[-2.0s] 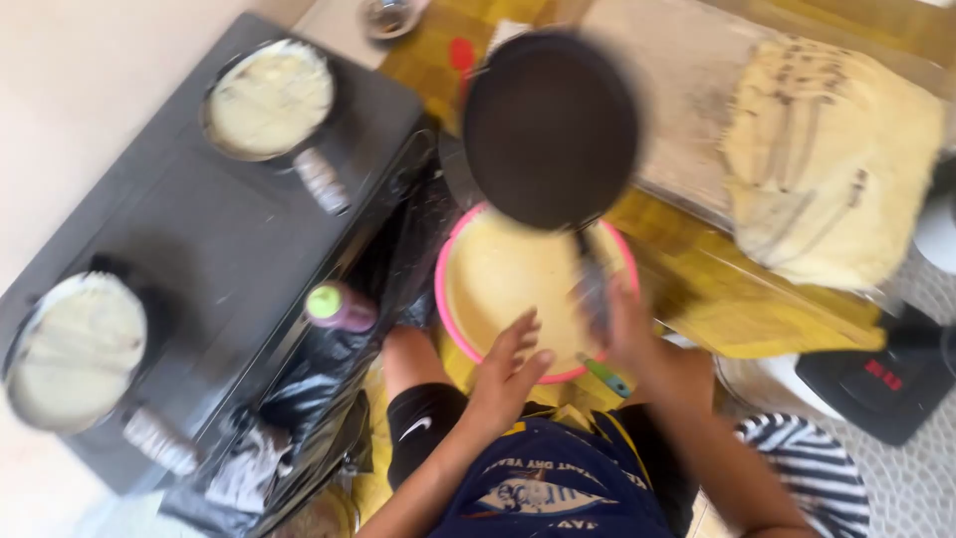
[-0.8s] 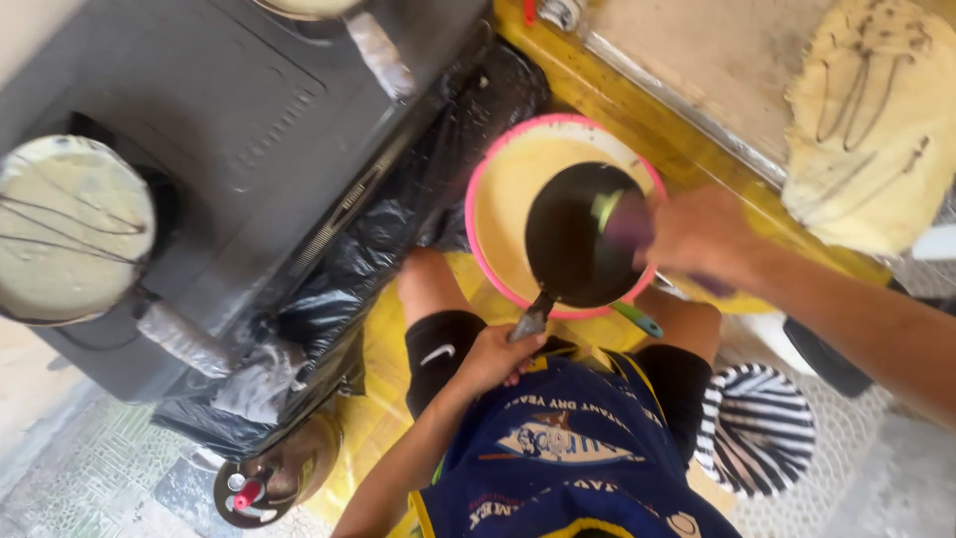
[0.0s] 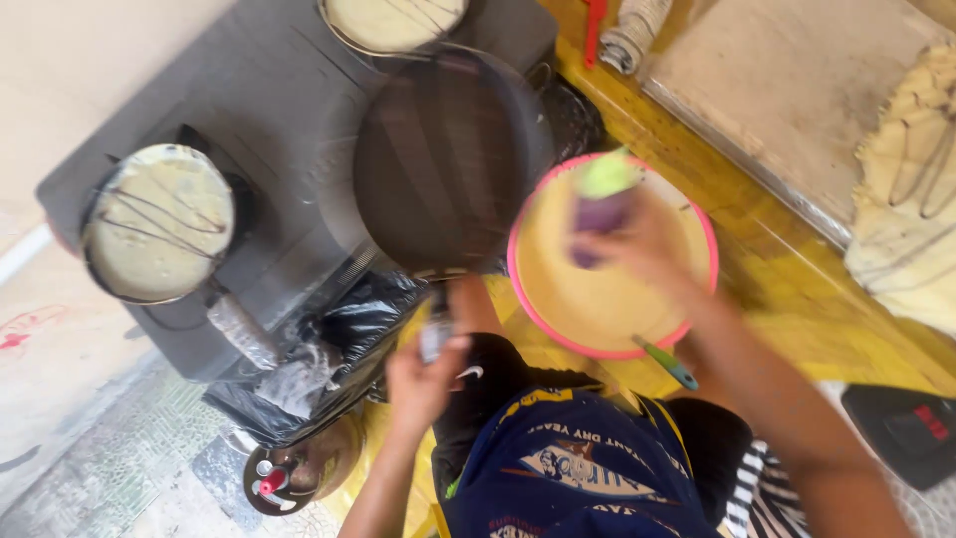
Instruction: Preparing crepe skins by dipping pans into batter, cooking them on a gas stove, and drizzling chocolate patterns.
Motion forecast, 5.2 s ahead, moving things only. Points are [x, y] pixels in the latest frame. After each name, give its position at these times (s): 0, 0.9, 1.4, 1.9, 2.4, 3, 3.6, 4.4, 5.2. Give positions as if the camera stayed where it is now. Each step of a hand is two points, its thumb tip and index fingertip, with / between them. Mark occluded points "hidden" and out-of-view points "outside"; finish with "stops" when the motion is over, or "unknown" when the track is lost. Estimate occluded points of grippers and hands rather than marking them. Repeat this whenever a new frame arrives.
black crepe pan with wrapped handle: [445, 161] [571, 234] [596, 222] [617, 219] [615, 204] [675, 260] [701, 256] [626, 223] [650, 251]
ladle with green handle: [662, 359] [659, 324] [752, 298] [732, 265] [770, 246] [761, 267] [793, 266] [710, 319] [658, 345]
purple squeeze bottle with green cap: [602, 206] [429, 230] stops
left hand: [463, 338]/[457, 343] [528, 341]/[504, 358] [534, 300]/[500, 301] [570, 281]/[553, 308] [573, 315]/[574, 337] [623, 299]/[601, 329] [621, 341]/[606, 360] [547, 295]/[517, 291] [546, 296]/[531, 302]
right hand: [573, 242]/[590, 205] [675, 336]/[676, 341] [831, 344]/[816, 315] [802, 334]/[792, 301] [850, 331]/[830, 293] [817, 355]/[818, 316] [836, 364]/[847, 328] [743, 373]/[742, 351] [676, 365]/[671, 348]

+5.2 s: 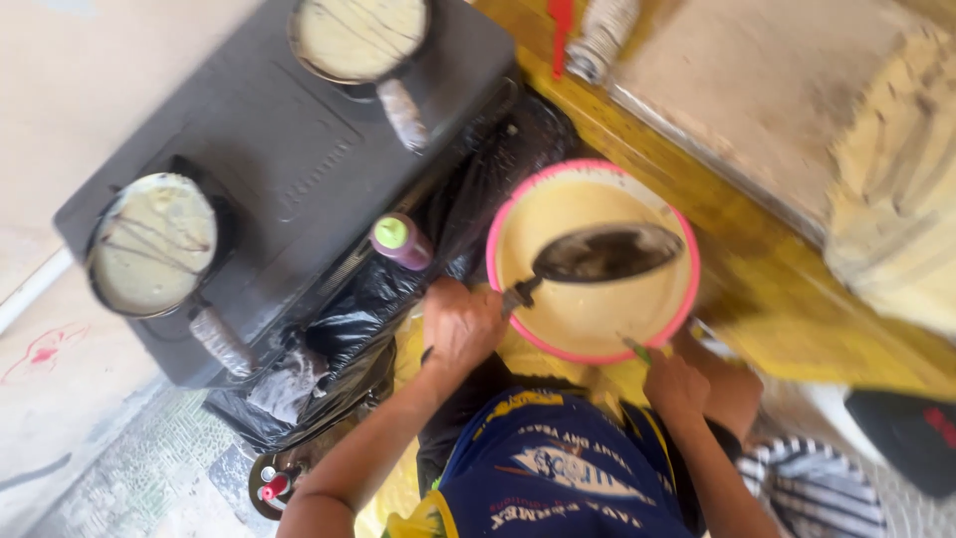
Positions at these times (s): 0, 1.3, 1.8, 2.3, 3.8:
black crepe pan with wrapped handle: [605, 253] [366, 34] [359, 29] stops
black crepe pan with wrapped handle: [358, 30] outside [870, 182] outside [468, 232]
ladle with green handle: [633, 347] [651, 359] stops
purple squeeze bottle with green cap: [400, 241] [400, 241] [400, 241] [400, 241] [559, 251]
left hand: [499, 299]/[484, 305] [406, 100]/[429, 123] [428, 176]/[493, 195] [549, 281]/[580, 312] [457, 353]/[446, 363]
right hand: [654, 367]/[651, 350] [720, 161]/[680, 161] [834, 319]/[822, 334] outside [519, 283]/[569, 230]

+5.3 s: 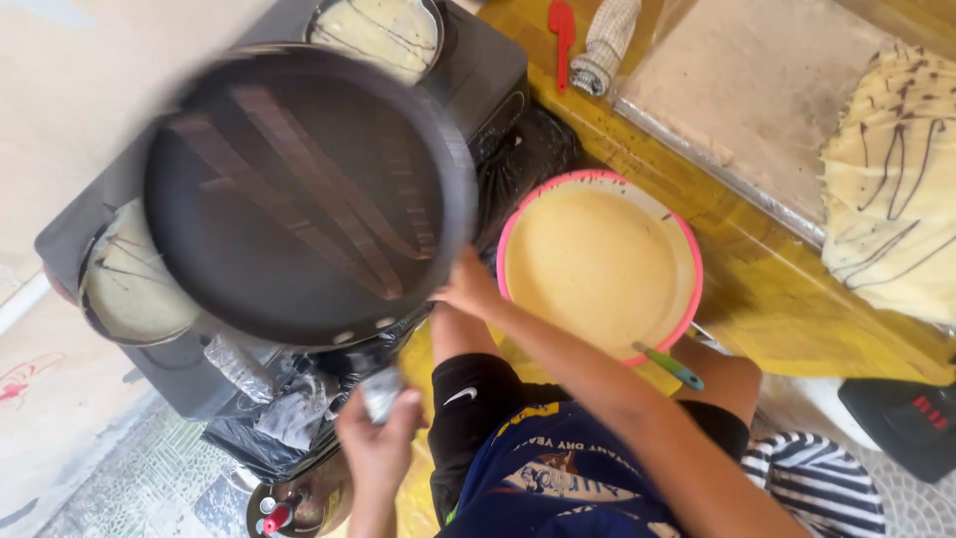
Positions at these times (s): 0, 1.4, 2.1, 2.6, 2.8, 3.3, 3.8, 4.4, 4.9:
black crepe pan with wrapped handle: [306, 194] [619, 235] [617, 194] [664, 270] [677, 267] [699, 250] [634, 243] [628, 261] [637, 257]
ladle with green handle: [665, 363] [697, 275] [720, 250] [725, 267] [719, 269] [765, 255] [768, 270] [667, 354] [652, 361]
left hand: [411, 392]/[408, 390] [568, 292]/[548, 315] [591, 315]/[580, 328] [614, 304]/[589, 326] [613, 325]/[588, 337] [615, 346]/[602, 351] [564, 317]/[537, 324] [533, 324]/[523, 324] [530, 326]/[524, 326]
right hand: [428, 296]/[439, 249] [779, 338]/[774, 308] [828, 337]/[813, 305] [795, 348]/[798, 312] [779, 348]/[786, 317] [827, 360]/[843, 323] [818, 356]/[826, 331] [706, 375]/[695, 357] [658, 384]/[667, 361]

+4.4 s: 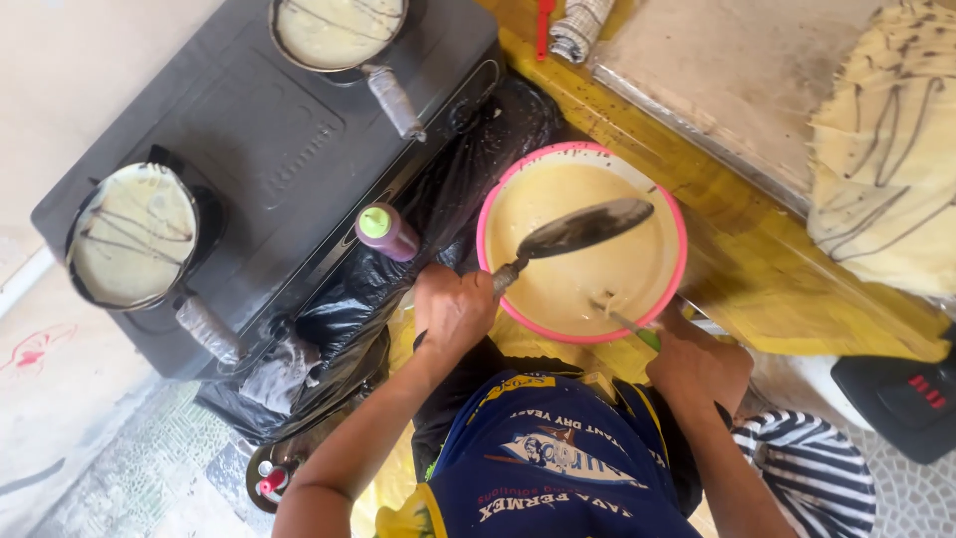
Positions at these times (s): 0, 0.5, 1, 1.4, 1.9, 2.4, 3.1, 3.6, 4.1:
black crepe pan with wrapped handle: [586, 229] [596, 225] [554, 231] [556, 207] [166, 212] [145, 239] stops
black crepe pan with wrapped handle: [131, 236] [131, 236] [131, 236] [134, 232] [214, 100] [569, 196] [919, 136] [564, 89] [342, 209]
ladle with green handle: [627, 323] [624, 333] [634, 346] stops
left hand: [492, 292]/[482, 292] [490, 294]/[484, 294] [462, 333]/[469, 334] [392, 297]/[404, 307] [238, 299]/[257, 313] [171, 338]/[232, 315] [400, 323]/[439, 337] [594, 320]/[578, 270] [426, 372]/[413, 366]
right hand: [663, 343]/[658, 327] [628, 355]/[640, 334] [423, 354]/[418, 330] [164, 314]/[182, 331] [376, 270]/[328, 262] [662, 346]/[617, 312] [904, 286]/outside [636, 257]/[601, 271] [709, 226]/[704, 223]

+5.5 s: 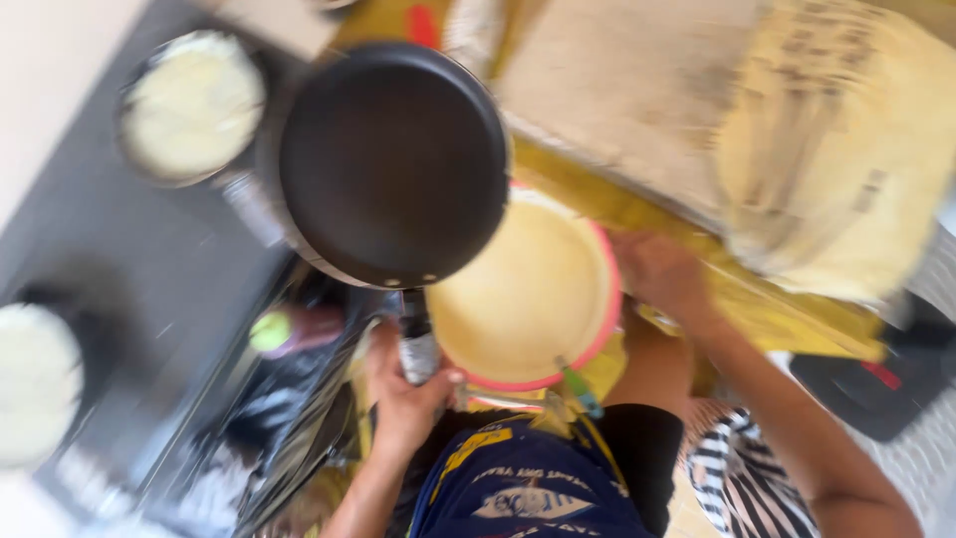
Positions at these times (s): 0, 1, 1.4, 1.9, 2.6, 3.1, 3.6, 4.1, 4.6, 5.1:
black crepe pan with wrapped handle: [388, 164] [459, 357] [471, 356] [159, 304] [375, 316] [445, 292] [466, 291] [452, 272] [485, 245] [530, 312]
ladle with green handle: [578, 387] [578, 387] [578, 387] [570, 380] [559, 371] [610, 316] [556, 305] [540, 262] [535, 300] [580, 286]
purple squeeze bottle with green cap: [296, 329] [506, 330] [568, 379] [379, 292] [287, 328] stops
left hand: [461, 372]/[438, 368] [448, 442]/[448, 439] [463, 439]/[459, 440] [291, 459]/[284, 462] [381, 427]/[369, 442] [413, 372]/[390, 384] [427, 338]/[421, 364] [425, 358]/[439, 376] [463, 340]/[468, 362] [476, 377]/[466, 388]
right hand: [617, 256]/[614, 245] [515, 378]/[530, 319] [554, 401]/[588, 369] [367, 334]/[378, 295] [582, 380]/[594, 384] [698, 361]/[690, 355] [645, 363]/[638, 329] [644, 345]/[627, 310] [637, 389]/[627, 357] [642, 373]/[652, 337]

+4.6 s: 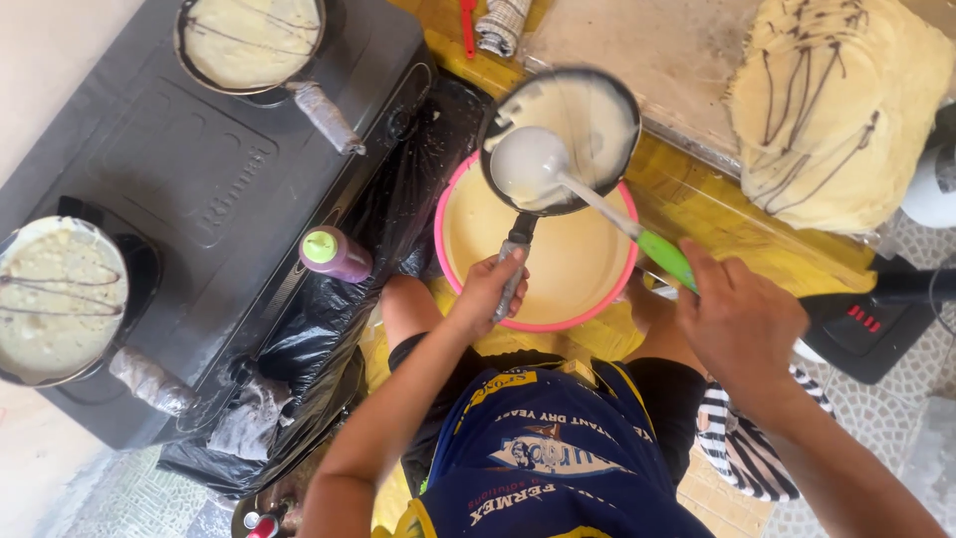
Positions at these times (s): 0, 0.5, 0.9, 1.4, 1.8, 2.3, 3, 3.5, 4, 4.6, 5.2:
black crepe pan with wrapped handle: [249, 36] [249, 36] [249, 36] [249, 36] [249, 36] [249, 36] outside [593, 105] [848, 100] [794, 18] [334, 182]
black crepe pan with wrapped handle: [560, 140] [594, 208] [568, 190] [561, 191] [553, 215] [517, 204] [365, 61] [252, 20] stops
ladle with green handle: [597, 202] [626, 204] [669, 193] [608, 284] [599, 304] [583, 295] [612, 316] stops
left hand: [521, 250]/[521, 276] [531, 287]/[517, 303] [509, 288]/[494, 296] [451, 277]/[444, 280] [448, 287]/[451, 295] [472, 298]/[452, 302] [392, 179]/[406, 209] [309, 85]/[340, 106] [492, 297]/[519, 335] [551, 279]/[547, 281] [436, 339]/[422, 332]
right hand: [696, 275]/[689, 243] [689, 277]/[698, 244] [737, 287]/[749, 256] [659, 319]/[649, 297] [629, 327]/[623, 305] [578, 299]/[586, 287] [345, 29]/[325, 49] [674, 236]/[630, 222] [804, 253]/[847, 221] [783, 189]/[817, 166] [671, 184]/[669, 193]

